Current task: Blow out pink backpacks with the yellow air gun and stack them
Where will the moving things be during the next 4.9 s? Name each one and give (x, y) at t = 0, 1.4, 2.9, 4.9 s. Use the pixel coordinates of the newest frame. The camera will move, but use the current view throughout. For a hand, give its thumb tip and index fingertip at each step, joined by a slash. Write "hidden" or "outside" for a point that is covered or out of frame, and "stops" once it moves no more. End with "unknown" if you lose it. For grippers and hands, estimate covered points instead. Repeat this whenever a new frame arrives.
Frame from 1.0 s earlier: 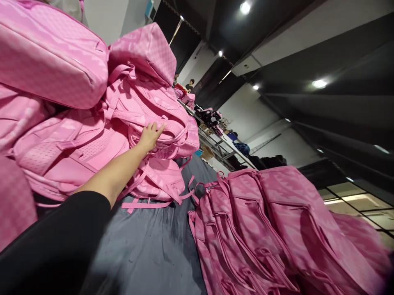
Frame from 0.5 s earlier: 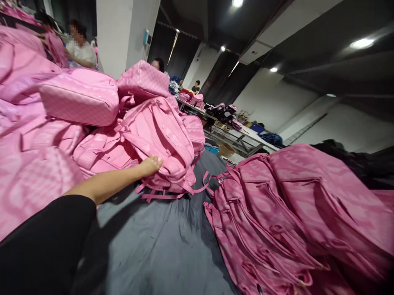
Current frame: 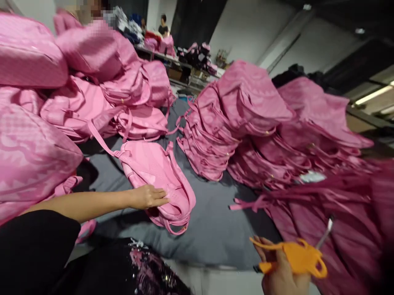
pink backpack: (157, 180) hidden (156, 193) (158, 188)
yellow air gun: (299, 256) (161, 185) (181, 266) (157, 277)
right hand: (282, 252)/(287, 252) (158, 191)/(162, 195) (183, 278)/(187, 280) (159, 289)/(162, 285)

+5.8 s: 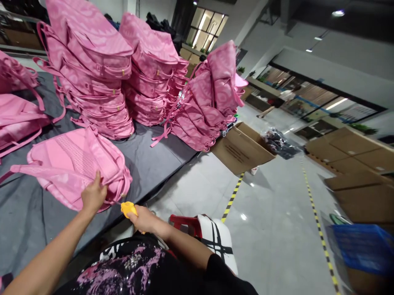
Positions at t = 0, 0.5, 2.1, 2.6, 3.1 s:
pink backpack: (78, 168) (102, 169) (99, 169) (91, 168) (96, 166)
yellow air gun: (129, 209) (141, 211) hidden (146, 175) (126, 191)
left hand: (104, 183)/(95, 171) (122, 212)/(123, 207) (95, 151)/(91, 160) (81, 151)/(77, 162) (95, 148)/(89, 161)
right hand: (128, 213)/(129, 213) (143, 217)/(144, 215) unknown

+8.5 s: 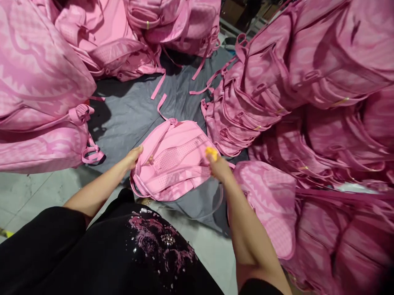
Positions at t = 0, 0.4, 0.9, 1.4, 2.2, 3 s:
pink backpack: (174, 160) (175, 158) (176, 155) (178, 159) (182, 162) (183, 160)
yellow air gun: (212, 153) (180, 160) (218, 175) (240, 203) (177, 222) (171, 206)
left hand: (145, 146)/(151, 152) (145, 149)/(151, 153) (173, 187)/(177, 172) (169, 173)/(173, 176) (151, 157)/(151, 157) (151, 151)/(158, 159)
right hand: (195, 157)/(198, 162) (180, 156)/(182, 162) (214, 177)/(220, 184) (233, 205)/(230, 212) (174, 228)/(177, 230) (166, 211)/(169, 212)

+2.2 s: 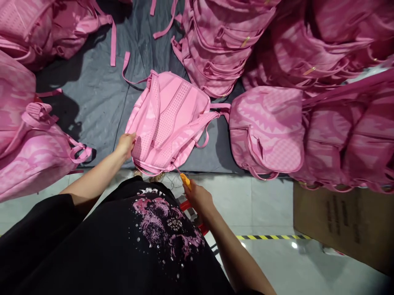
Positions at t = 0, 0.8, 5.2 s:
yellow air gun: (185, 179) (176, 169) (205, 168)
left hand: (135, 132)/(136, 132) (134, 126)/(146, 131) (163, 101)/(161, 110)
right hand: (184, 185)/(188, 186) (173, 175)/(177, 175) (202, 165)/(207, 175)

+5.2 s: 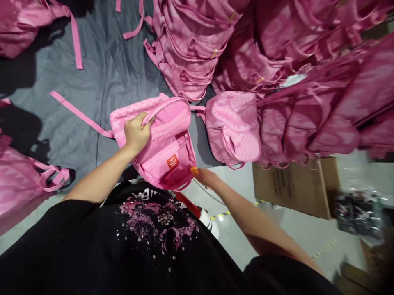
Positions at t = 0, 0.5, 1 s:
pink backpack: (157, 139) (165, 136) (170, 126)
yellow air gun: (195, 170) (195, 174) (190, 159)
left hand: (151, 116)/(149, 124) (168, 116)/(163, 120) (179, 118)/(175, 121)
right hand: (192, 168)/(197, 176) (191, 177)/(194, 182) (188, 154)/(181, 161)

